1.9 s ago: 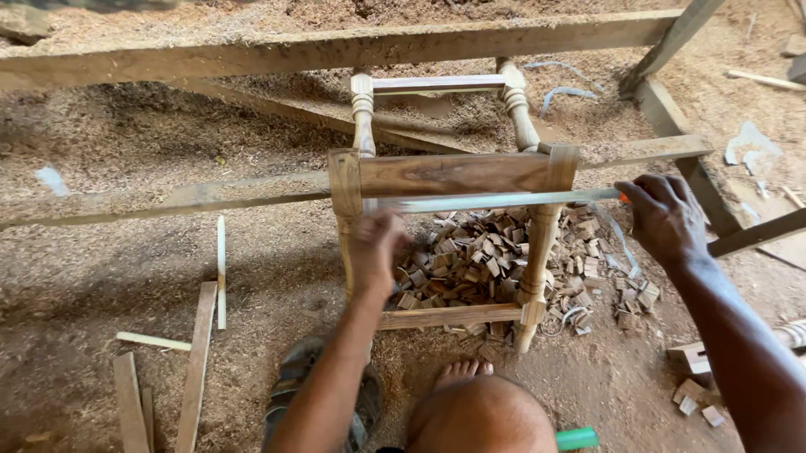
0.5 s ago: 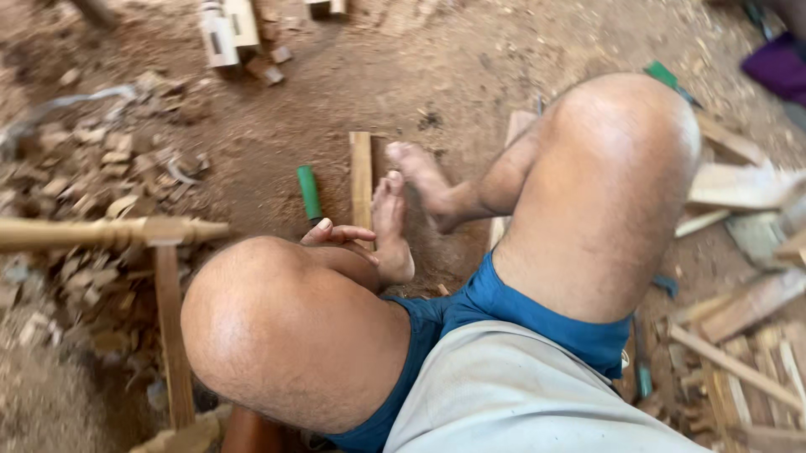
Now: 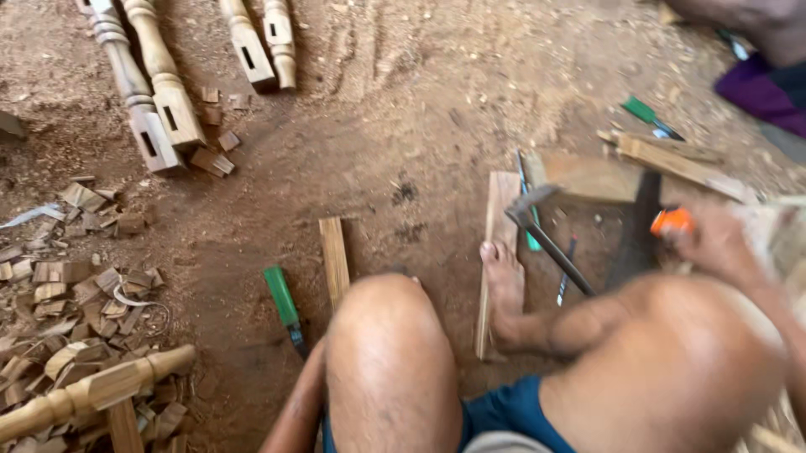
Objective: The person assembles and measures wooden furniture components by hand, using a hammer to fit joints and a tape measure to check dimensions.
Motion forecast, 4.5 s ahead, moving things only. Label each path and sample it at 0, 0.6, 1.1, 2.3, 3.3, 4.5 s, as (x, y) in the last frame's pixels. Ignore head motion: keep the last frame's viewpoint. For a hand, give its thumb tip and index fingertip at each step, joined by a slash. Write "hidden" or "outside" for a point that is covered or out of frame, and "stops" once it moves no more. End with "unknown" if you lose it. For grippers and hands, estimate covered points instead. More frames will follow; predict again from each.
orange tape measure: (673, 223) (588, 272) hidden (591, 291) stops
brown-grained turned wooden leg: (244, 40) (244, 40) (246, 14) (340, 169) (517, 236) (496, 256)
pale turned wooden leg: (278, 35) (278, 35) (276, 21) (390, 161) stops
left hand: (403, 317)/(407, 301) (301, 81)/(242, 53) (313, 93)/(264, 58) (372, 212)/(371, 210) (424, 169)/(414, 169) (172, 160)/(148, 151)
right hand: (682, 233)/(680, 208) (566, 260)/(567, 246) (488, 269)/(485, 256) (558, 226)/(557, 217) (562, 235)/(558, 212) (526, 289)/(538, 263)

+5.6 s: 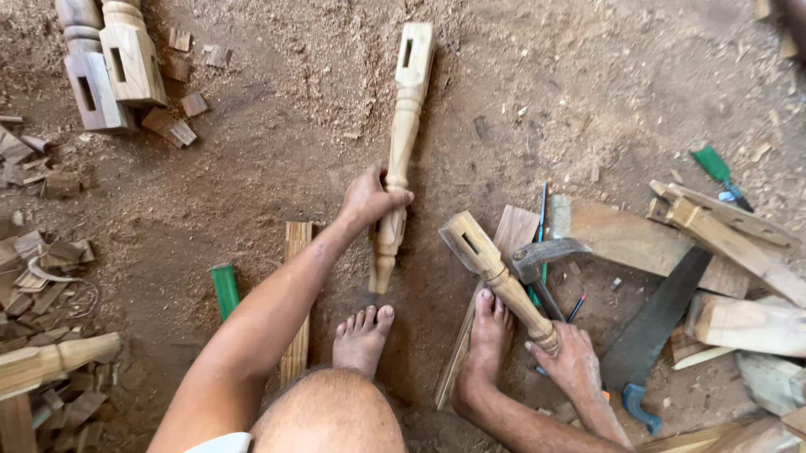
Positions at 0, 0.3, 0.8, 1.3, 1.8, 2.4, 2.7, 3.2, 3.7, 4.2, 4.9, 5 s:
brown-grained turned wooden leg: (514, 296) (510, 284) (508, 291) (450, 197) (404, 167) stops
pale turned wooden leg: (402, 148) (393, 144) (323, 203) (360, 218) (364, 219) (359, 217) (364, 222) (362, 226) (363, 224) (354, 217) stops
dark claw hammer: (539, 277) (539, 277) (539, 277) (539, 277) (549, 274) (591, 283) (598, 276) (585, 293) stops
short striped wooden slat: (296, 302) (296, 302) (296, 302) (296, 302) (296, 302) (296, 302) (296, 302) (290, 327) (289, 343) hidden hidden hidden
left hand: (409, 196)/(390, 177) (411, 194)/(408, 176) (388, 222)/(360, 211) (405, 231)/(399, 240) (409, 238)/(402, 263) (386, 229)/(384, 249) (384, 229)/(386, 251) (311, 240)/(301, 226) (277, 280)/(267, 256) (279, 276)/(260, 253) (276, 286)/(256, 262) (276, 288)/(255, 262)
right hand: (530, 347)/(551, 323) (529, 337)/(550, 314) (538, 345)/(554, 313) (517, 285)/(532, 244) (543, 300)/(567, 284) (577, 299)/(594, 293) (584, 294)/(610, 291) (464, 302)/(472, 270) (463, 294)/(474, 268) (444, 301)/(453, 275) (444, 306)/(450, 282) (444, 308)/(450, 283)

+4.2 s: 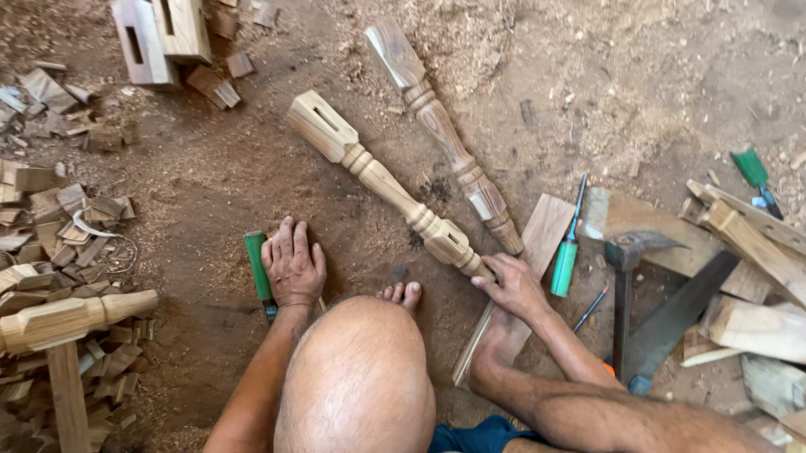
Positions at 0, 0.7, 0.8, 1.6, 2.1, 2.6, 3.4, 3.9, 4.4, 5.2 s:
yellowish turned wooden leg: (180, 28) (180, 28) (180, 28) (180, 28) (180, 28) (180, 28) (180, 28) outside outside outside
left hand: (315, 244)/(298, 220) (311, 254)/(293, 228) (311, 256)/(293, 229) (307, 258)/(289, 231) (307, 258)/(289, 230) (307, 258)/(289, 230) (192, 60)/(141, 40) (195, 61)/(140, 40) (228, 16)/(202, 16) (299, 77)/(288, 42)
right hand: (476, 280)/(485, 256) (474, 285)/(481, 262) (474, 287)/(481, 263) (470, 291)/(478, 267) (470, 291)/(478, 268) (471, 291)/(478, 268) (486, 307)/(489, 277) (494, 310)/(495, 278) (483, 296)/(486, 269) (497, 307)/(492, 284)

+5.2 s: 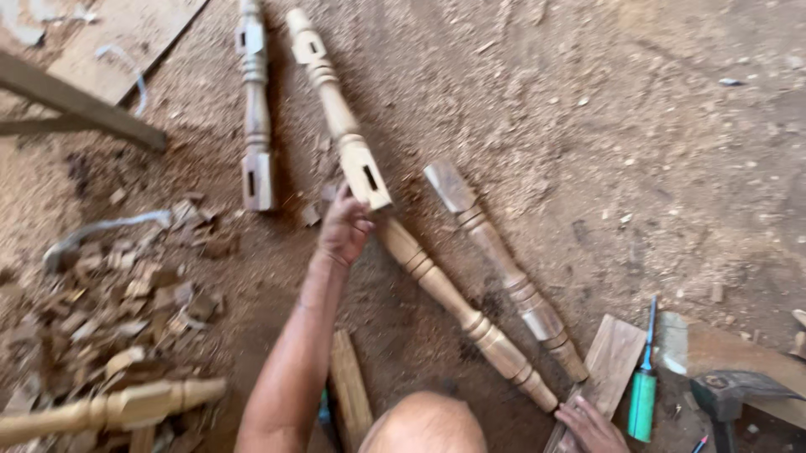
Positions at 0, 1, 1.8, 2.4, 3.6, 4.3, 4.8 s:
yellowish turned wooden leg: (338, 111) (387, 189) (380, 206) (378, 206) (372, 209) (397, 193) (409, 193)
left hand: (366, 200)/(361, 171) (401, 334)/(400, 266) (371, 284)/(408, 275) (355, 294)/(407, 282) (351, 302)/(396, 282) (434, 297)/(400, 280) (442, 302)/(400, 267)
right hand: (558, 428)/(550, 400) (553, 409)/(539, 388) (549, 433)/(548, 405) (553, 437)/(552, 410) (551, 440)/(550, 413) (550, 423)/(550, 402) (550, 431)/(548, 405)

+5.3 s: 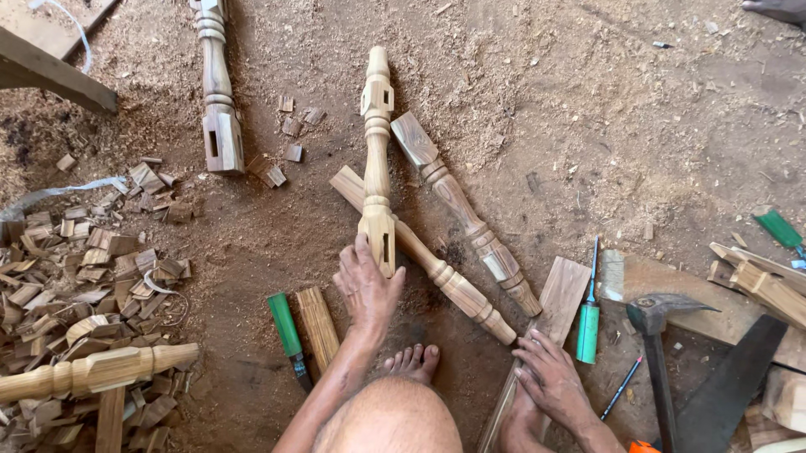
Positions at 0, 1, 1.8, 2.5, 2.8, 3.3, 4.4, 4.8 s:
brown-grained turned wooden leg: (462, 211) (462, 211) (480, 195) (484, 191) (482, 189) (500, 206) (507, 257) (503, 258)
yellowish turned wooden leg: (377, 164) (409, 159) stops
left hand: (404, 271)/(358, 229) (453, 257)/(449, 221) (468, 212)/(456, 194) (501, 198)/(464, 190) (492, 203)/(472, 189) (498, 215)/(502, 205) (500, 286)/(526, 251) (499, 285)/(521, 251)
right hand: (518, 373)/(516, 352) (519, 372)/(518, 352) (526, 381)/(525, 362) (533, 387)/(531, 367) (536, 384)/(533, 364) (581, 362)/(576, 342) (571, 381)/(562, 357) (559, 390)/(565, 360)

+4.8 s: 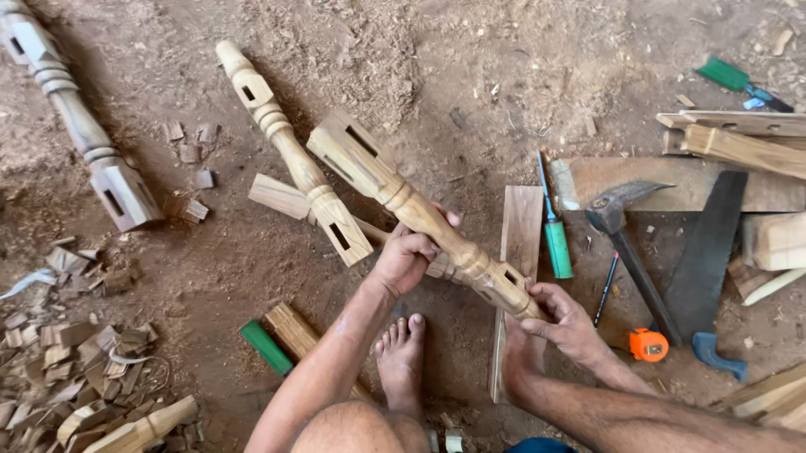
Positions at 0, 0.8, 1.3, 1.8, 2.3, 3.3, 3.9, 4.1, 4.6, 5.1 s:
brown-grained turned wooden leg: (428, 223) (429, 222) (442, 240) (469, 226) (452, 234) (397, 285) (140, 184) stops
pale turned wooden leg: (368, 232) (368, 232) (368, 232) (368, 232) (368, 232) (368, 232) (364, 239) (358, 238) (348, 247) (356, 255)
left hand: (431, 253)/(444, 209) (445, 241)/(445, 219) (440, 270)/(438, 243) (332, 271)/(336, 264) (362, 244)/(356, 242) (370, 257)/(375, 248) (279, 183)/(239, 205) (277, 188)/(242, 189) (243, 213)/(227, 174) (247, 221)/(259, 180)
right hand: (531, 325)/(532, 292) (521, 328)/(517, 296) (496, 331)/(515, 281) (500, 319)/(506, 301) (495, 323)/(499, 309) (504, 354)/(497, 306) (516, 330)/(508, 316) (515, 326)/(505, 312) (513, 314)/(505, 305) (511, 315)/(503, 304)

